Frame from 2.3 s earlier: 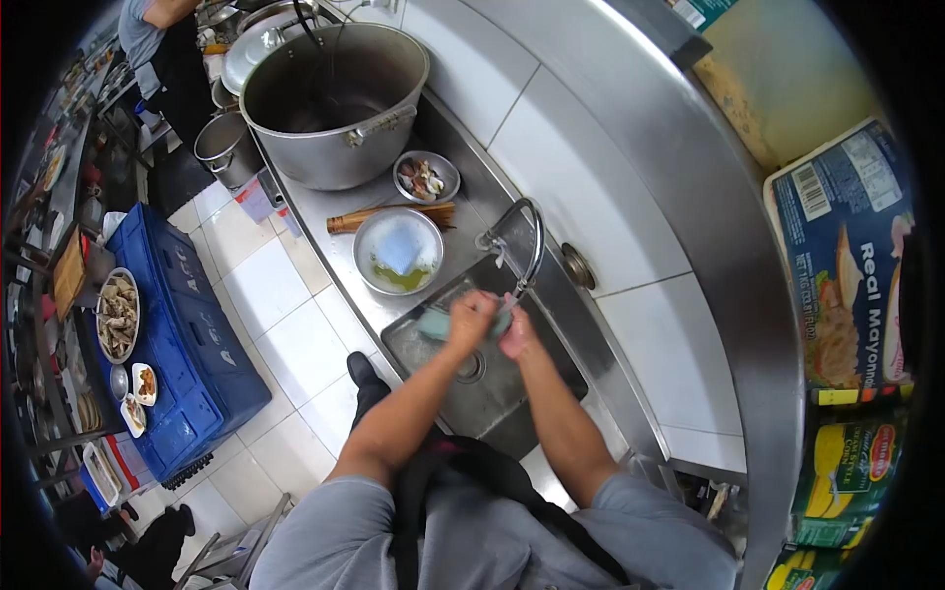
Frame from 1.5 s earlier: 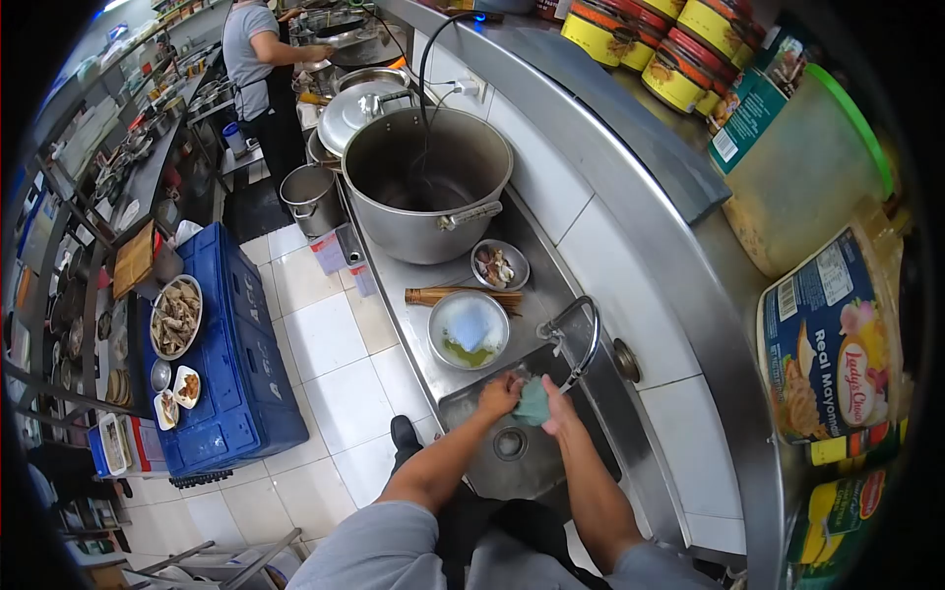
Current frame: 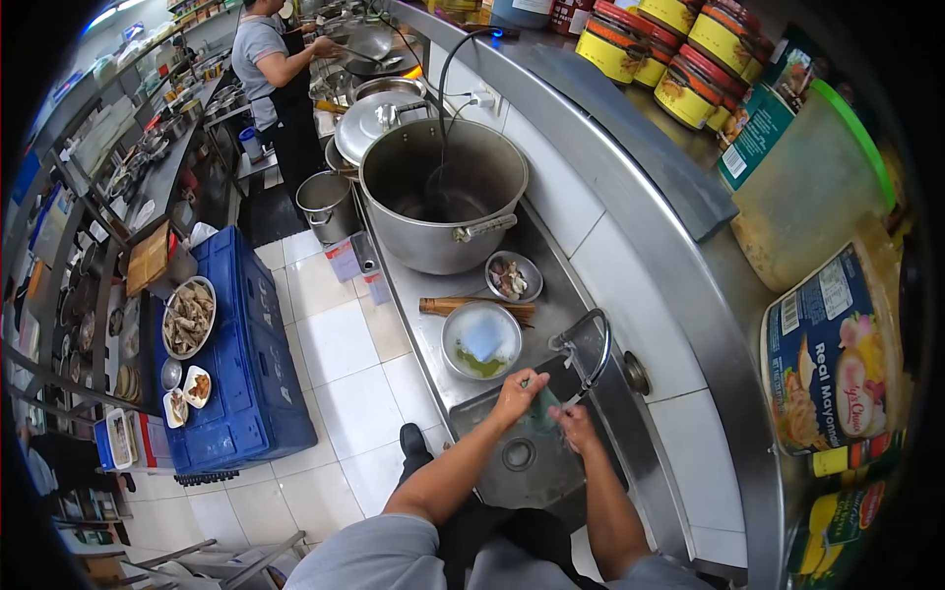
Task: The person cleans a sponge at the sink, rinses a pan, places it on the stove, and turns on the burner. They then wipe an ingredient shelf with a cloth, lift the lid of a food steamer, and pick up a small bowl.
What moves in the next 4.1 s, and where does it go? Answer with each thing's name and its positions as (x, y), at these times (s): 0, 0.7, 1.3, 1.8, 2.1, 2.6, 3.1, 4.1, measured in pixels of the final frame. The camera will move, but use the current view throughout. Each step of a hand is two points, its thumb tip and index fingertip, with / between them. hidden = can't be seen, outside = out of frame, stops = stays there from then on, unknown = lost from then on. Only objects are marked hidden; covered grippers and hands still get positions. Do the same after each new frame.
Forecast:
green cleaning cloth: (543, 409) (539, 413) (539, 416) (528, 437) (549, 424) (546, 423) (509, 417) hidden
left hand: (550, 381)/(543, 394) (549, 383)/(546, 393) (540, 384)/(542, 390) (551, 388)/(539, 394) (556, 394)/(546, 401) (561, 390)/(549, 397) (565, 390)/(554, 402) (562, 398)/(553, 402)
right hand: (549, 409)/(550, 416) (552, 409)/(545, 413) (559, 415)/(554, 412) (553, 387)/(542, 392) (553, 403)/(556, 396) (565, 390)/(548, 396) (558, 400)/(546, 403) (548, 422)/(547, 416)

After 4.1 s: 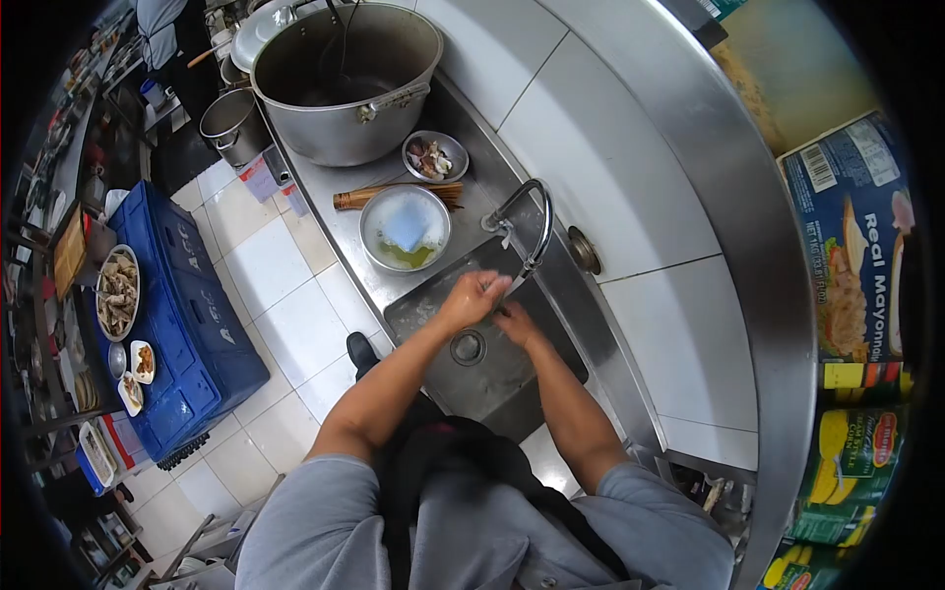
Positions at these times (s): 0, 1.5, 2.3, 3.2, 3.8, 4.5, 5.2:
green cleaning cloth: hidden (487, 294) (482, 291) (500, 310) hidden hidden hidden
left hand: (504, 283)/(495, 288) (479, 279)/(468, 275) (469, 277)/(468, 287) (476, 302)/(508, 268) (479, 305)/(487, 287) (487, 302)/(495, 280) (482, 338)/(493, 319)
right hand: (493, 311)/(491, 304) (497, 279)/(486, 277) (489, 288)/(492, 277) (491, 307)/(487, 303) (483, 307)/(492, 297) (483, 310)/(491, 304) (481, 345)/(484, 339)

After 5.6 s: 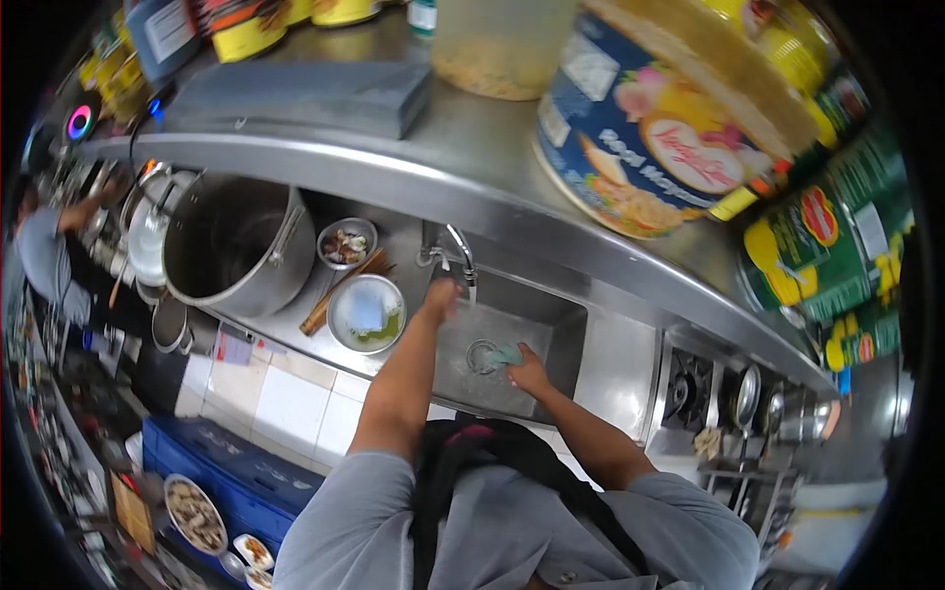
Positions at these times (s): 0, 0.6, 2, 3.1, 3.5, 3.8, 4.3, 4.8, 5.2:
green cleaning cloth: (506, 354) hidden (712, 481) (741, 448) (735, 519) outside outside hidden hidden
steel frying pan with black handle: hidden (744, 397) (744, 397) (744, 397) (744, 397) (744, 397) (744, 397) (741, 395) (739, 418)
left hand: (456, 287)/(459, 284) (486, 390)/(515, 369) (676, 476)/(677, 469) (716, 452)/(709, 444) (726, 507)/(728, 497) (716, 504)/(715, 500) (704, 490)/(702, 485) (647, 489)/(639, 485) (546, 421)/(538, 408)
right hand: (505, 365)/(511, 351) (486, 388)/(493, 391) (661, 520)/(656, 519) (703, 446)/(710, 435) (718, 508)/(716, 504) outside (737, 521)/(736, 521) (731, 447)/(732, 453) (713, 470)/(716, 477)

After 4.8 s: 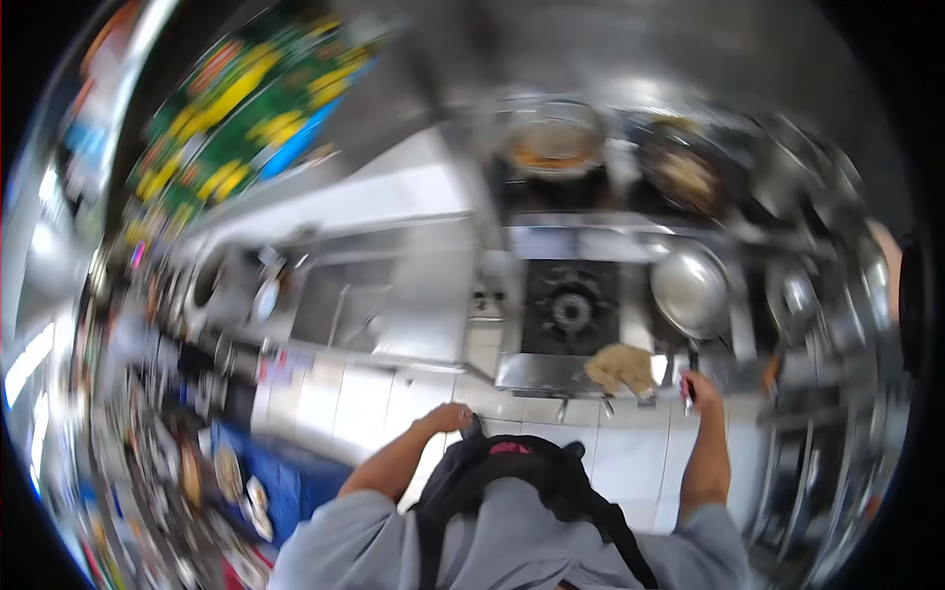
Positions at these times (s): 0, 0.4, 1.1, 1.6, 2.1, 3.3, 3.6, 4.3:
steel frying pan with black handle: (690, 291) (646, 317) (371, 292) (316, 289) (309, 292) stops
left hand: (470, 420)/(469, 418) (337, 341)/(338, 334) (290, 263)/(290, 258) (280, 337)/(281, 327) (326, 461)/(331, 461) (313, 428)/(319, 427) stops
right hand: (683, 371)/(690, 381) (596, 402)/(604, 414) (345, 372)/(350, 370) (305, 336)/(311, 332) stops

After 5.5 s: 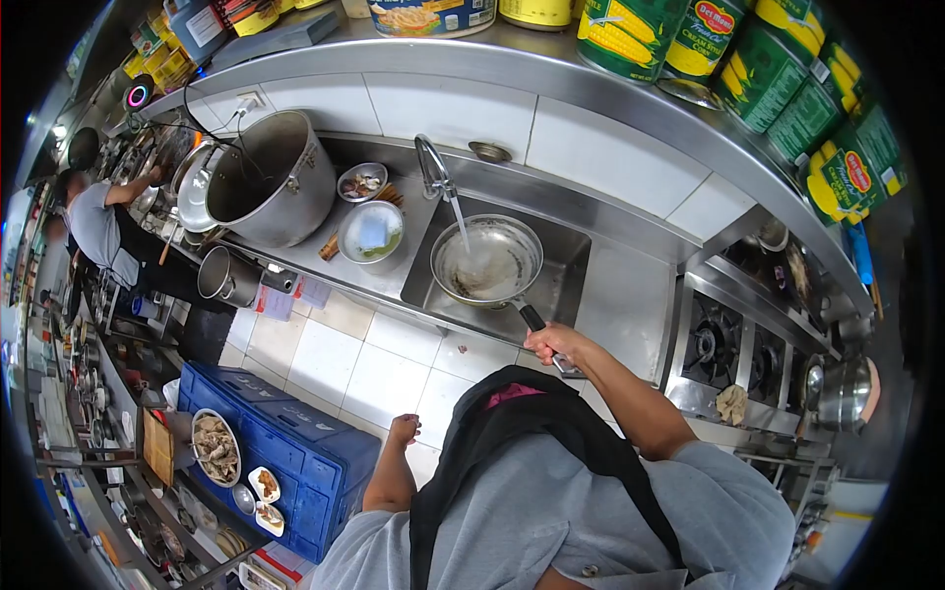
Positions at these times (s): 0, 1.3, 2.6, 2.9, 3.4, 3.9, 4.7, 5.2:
steel frying pan with black handle: (486, 260) (499, 254) (499, 249) (515, 253) (660, 278) (740, 335) (723, 340) (723, 340)
beige rag: (731, 404) (731, 404) (731, 404) (731, 404) (731, 404) (731, 404) (737, 404) (753, 413)
left hand: (417, 418)/(419, 418) (428, 245)/(433, 243) (444, 195)/(451, 199) (441, 180)/(449, 178) (454, 289)/(456, 285) (544, 355)/(537, 344) (896, 287)/(895, 267) (868, 248)/(874, 209)
right hand: (526, 345)/(533, 338) (533, 346)/(541, 340) (537, 350)/(545, 346) (551, 361)/(560, 356) (656, 402)/(661, 399) (718, 417)/(721, 416) (729, 400)/(728, 399) (745, 411)/(754, 401)

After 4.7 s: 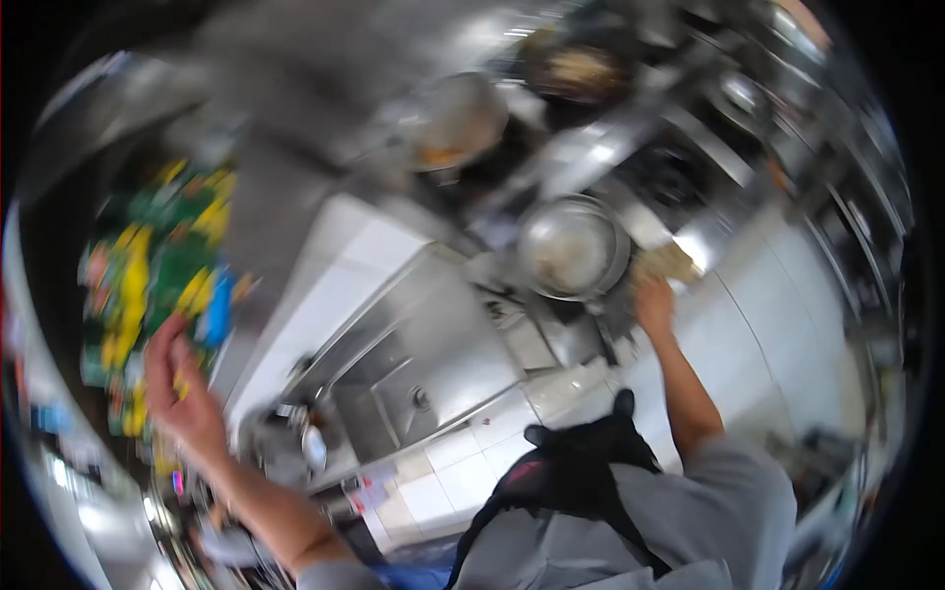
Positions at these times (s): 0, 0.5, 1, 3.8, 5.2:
beige rag: (666, 267) (710, 236) (721, 221) stops
blue utility lighter: (220, 305) (203, 311) hidden (646, 370) (618, 296)
left hand: (180, 343)/(174, 323) (215, 304)/(185, 271) (382, 463)/(347, 444) (715, 474)/(727, 456) (580, 447)/(577, 447)
right hand: (637, 291)/(640, 287) (692, 253)/(690, 232) (657, 327)/(645, 337) outside outside

